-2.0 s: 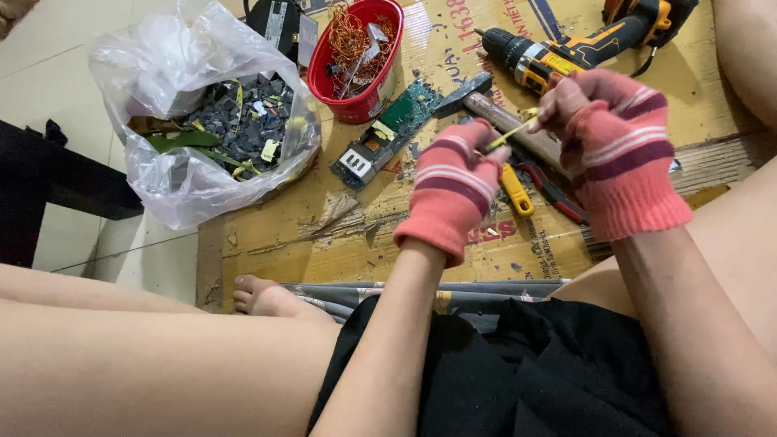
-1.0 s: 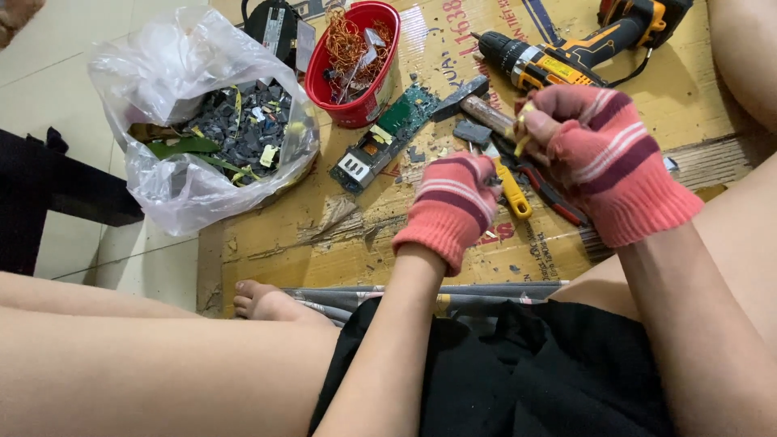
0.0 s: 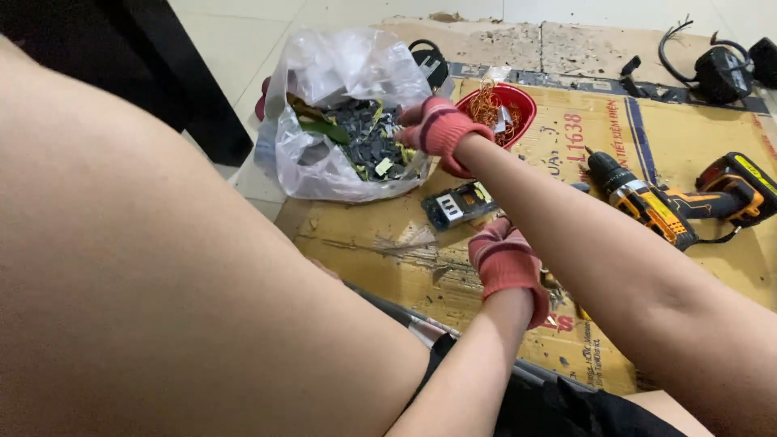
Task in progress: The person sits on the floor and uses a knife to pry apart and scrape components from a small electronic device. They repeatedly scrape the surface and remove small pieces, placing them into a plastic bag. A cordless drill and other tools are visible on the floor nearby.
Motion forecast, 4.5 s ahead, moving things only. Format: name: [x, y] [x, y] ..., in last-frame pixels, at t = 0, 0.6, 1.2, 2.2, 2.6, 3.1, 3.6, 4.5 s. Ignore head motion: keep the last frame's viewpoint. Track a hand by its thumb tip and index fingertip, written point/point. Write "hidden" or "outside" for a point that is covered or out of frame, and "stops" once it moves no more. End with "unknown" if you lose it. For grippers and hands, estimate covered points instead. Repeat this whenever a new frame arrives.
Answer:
knife with yellow handle: [574, 272] [574, 272] [574, 272] [574, 272] [574, 272] [579, 251] [585, 224] [552, 225]
small taped transformer coil: hidden [545, 217] [612, 242] [617, 235] [583, 240] [558, 221] [559, 224] hidden
left hand: [512, 214]/[518, 208] [545, 208]/[525, 203] [619, 254]/[607, 230] [606, 241]/[611, 223] [579, 236]/[578, 230] [558, 219]/[553, 214] [558, 219]/[550, 215] [553, 223]/[551, 214]
right hand: [394, 141]/[394, 124] [571, 220]/[547, 201] [633, 244]/[623, 236] [625, 237]/[625, 230] [621, 239]/[619, 223] [584, 264]/[592, 256] [619, 233]/[593, 234] [583, 252]/[575, 230]

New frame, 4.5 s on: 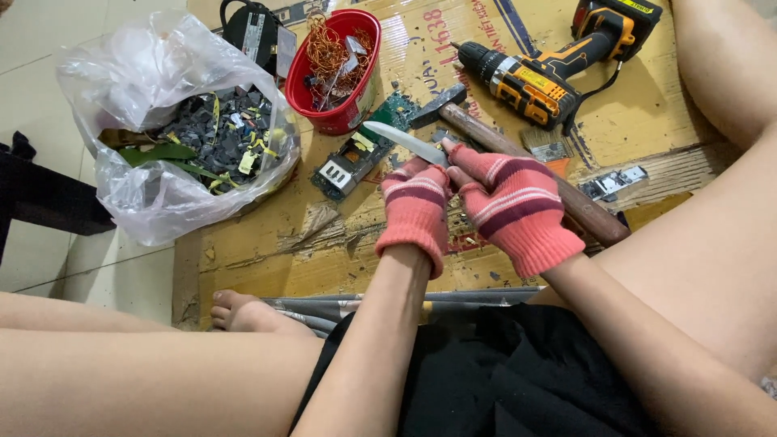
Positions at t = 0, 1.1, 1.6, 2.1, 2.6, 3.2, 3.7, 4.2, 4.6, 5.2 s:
knife with yellow handle: [435, 157] [459, 130] [467, 132] [475, 147] [480, 152] [466, 135] [459, 154] [461, 151] [457, 148] [452, 140]
small taped transformer coil: hidden [456, 139] [467, 163] [472, 163] [475, 159] [458, 146] [450, 145] [449, 147] stops
left hand: [426, 158]/[430, 145] [467, 138]/[455, 141] [462, 152]/[454, 143] [468, 153]/[477, 146] [470, 157]/[482, 143] [445, 130]/[463, 141] [446, 127]/[448, 126] [426, 117]/[437, 138] [438, 129]/[442, 120] [432, 133]/[449, 128]
right hand: [455, 178]/[445, 157] [466, 149]/[463, 137] [477, 144]/[474, 137] [494, 164]/[463, 132] [480, 150]/[464, 142] [486, 132]/[468, 131] [466, 156]/[453, 143] [476, 166]/[452, 118] [466, 154]/[453, 122] [472, 160]/[448, 134]

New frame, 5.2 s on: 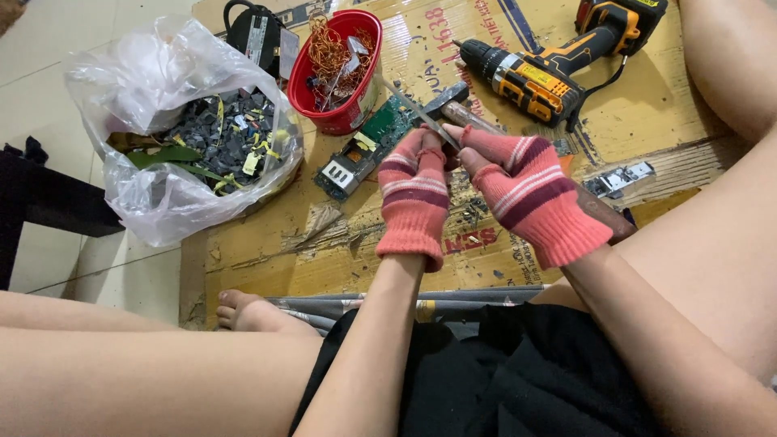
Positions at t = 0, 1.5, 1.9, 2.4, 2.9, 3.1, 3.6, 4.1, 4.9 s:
knife with yellow handle: [449, 140] [491, 129] [451, 144] [437, 144] [435, 135] [435, 137] [464, 147] [514, 127] [212, 120]
small taped transformer coil: [447, 153] [467, 159] [450, 149] [438, 145] [437, 143] [430, 138] [437, 131] [402, 133] [408, 135]
left hand: [428, 133]/[446, 127] [456, 149]/[472, 130] [443, 142]/[434, 138] [430, 150]/[426, 138] [437, 140]/[428, 136] [430, 147]/[425, 140] [451, 120]/[431, 131] [408, 131]/[400, 126] [372, 164]/[368, 164]
right hand: [468, 160]/[444, 134] [488, 131]/[483, 116] [470, 165]/[447, 133] [457, 163]/[453, 141] [440, 147]/[440, 124] [436, 146]/[438, 127] [472, 126]/[461, 113] [526, 107]/[512, 91] [233, 105]/[248, 136]

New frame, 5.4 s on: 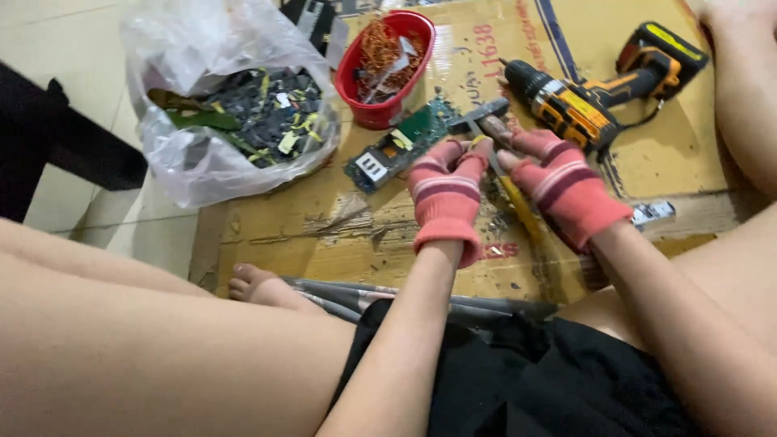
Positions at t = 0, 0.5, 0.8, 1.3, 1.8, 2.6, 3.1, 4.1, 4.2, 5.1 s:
knife with yellow handle: [501, 176] [538, 207] stops
small taped transformer coil: [478, 144] [538, 168] [533, 170] [534, 164] [536, 165] [528, 166] [524, 174] [494, 165] [497, 165] [506, 129]
yellow tape strip: hidden hidden hidden [545, 160] [543, 159] [539, 159] [554, 155] [514, 167] [517, 167] [506, 124]
left hand: [493, 144]/[479, 143] [547, 172]/[535, 163] [539, 171]/[532, 168] [545, 165]/[547, 157] [545, 161]/[528, 165] [521, 152]/[513, 153] [522, 156]/[540, 153] [489, 143]/[483, 150] [496, 143]/[492, 148] [515, 132]/[495, 125]
right hand: [509, 166]/[496, 135] [563, 142]/[544, 150] [539, 174]/[535, 162] [555, 138]/[541, 145] [547, 141]/[530, 156] [551, 134]/[544, 143] [598, 126]/[583, 129] [542, 141]/[530, 151] [556, 135]/[540, 141] [522, 118]/[519, 124]

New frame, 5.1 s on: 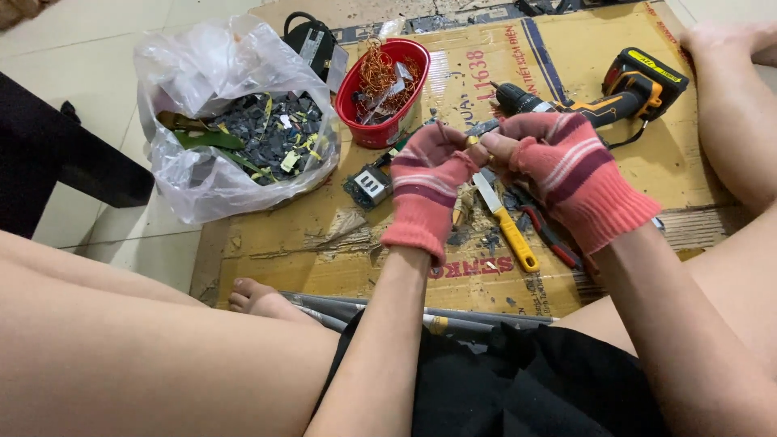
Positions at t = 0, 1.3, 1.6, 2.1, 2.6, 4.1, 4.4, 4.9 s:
small taped transformer coil: [474, 144] hidden [414, 197] [448, 189] [489, 179] [526, 191] [525, 187] [519, 192]
left hand: [484, 147]/[464, 141] [430, 192]/[429, 200] [431, 192]/[432, 201] [425, 192]/[423, 190] [480, 169]/[473, 178] [518, 183]/[519, 178] [514, 189]/[520, 181] [514, 202]/[518, 187]
right hand: [486, 134]/[484, 140] [263, 162]/[257, 149] [385, 116]/[388, 115] [430, 126]/[431, 125] [512, 160]/[508, 167] [537, 178]/[544, 181] [539, 194]/[536, 186] [534, 202]/[538, 194]

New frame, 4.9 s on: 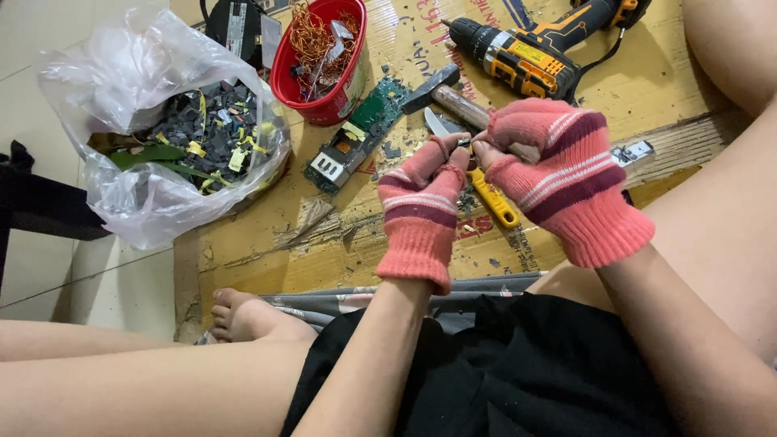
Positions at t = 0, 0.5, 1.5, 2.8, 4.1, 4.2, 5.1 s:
small taped transformer coil: [467, 144] [465, 133] [474, 128] [482, 132] [474, 132] [482, 129] [467, 136]
left hand: [466, 156]/[469, 138] [467, 147]/[466, 123] [474, 140]/[466, 120] [481, 145]/[483, 126] [468, 130]/[472, 108] [478, 136]/[476, 109] [475, 136]/[473, 137]
right hand: [482, 153]/[486, 143] [478, 141]/[474, 135] [484, 129]/[489, 125] [506, 123]/[506, 120] [502, 133]/[494, 133] [507, 129]/[497, 131] [484, 139]/[495, 147]

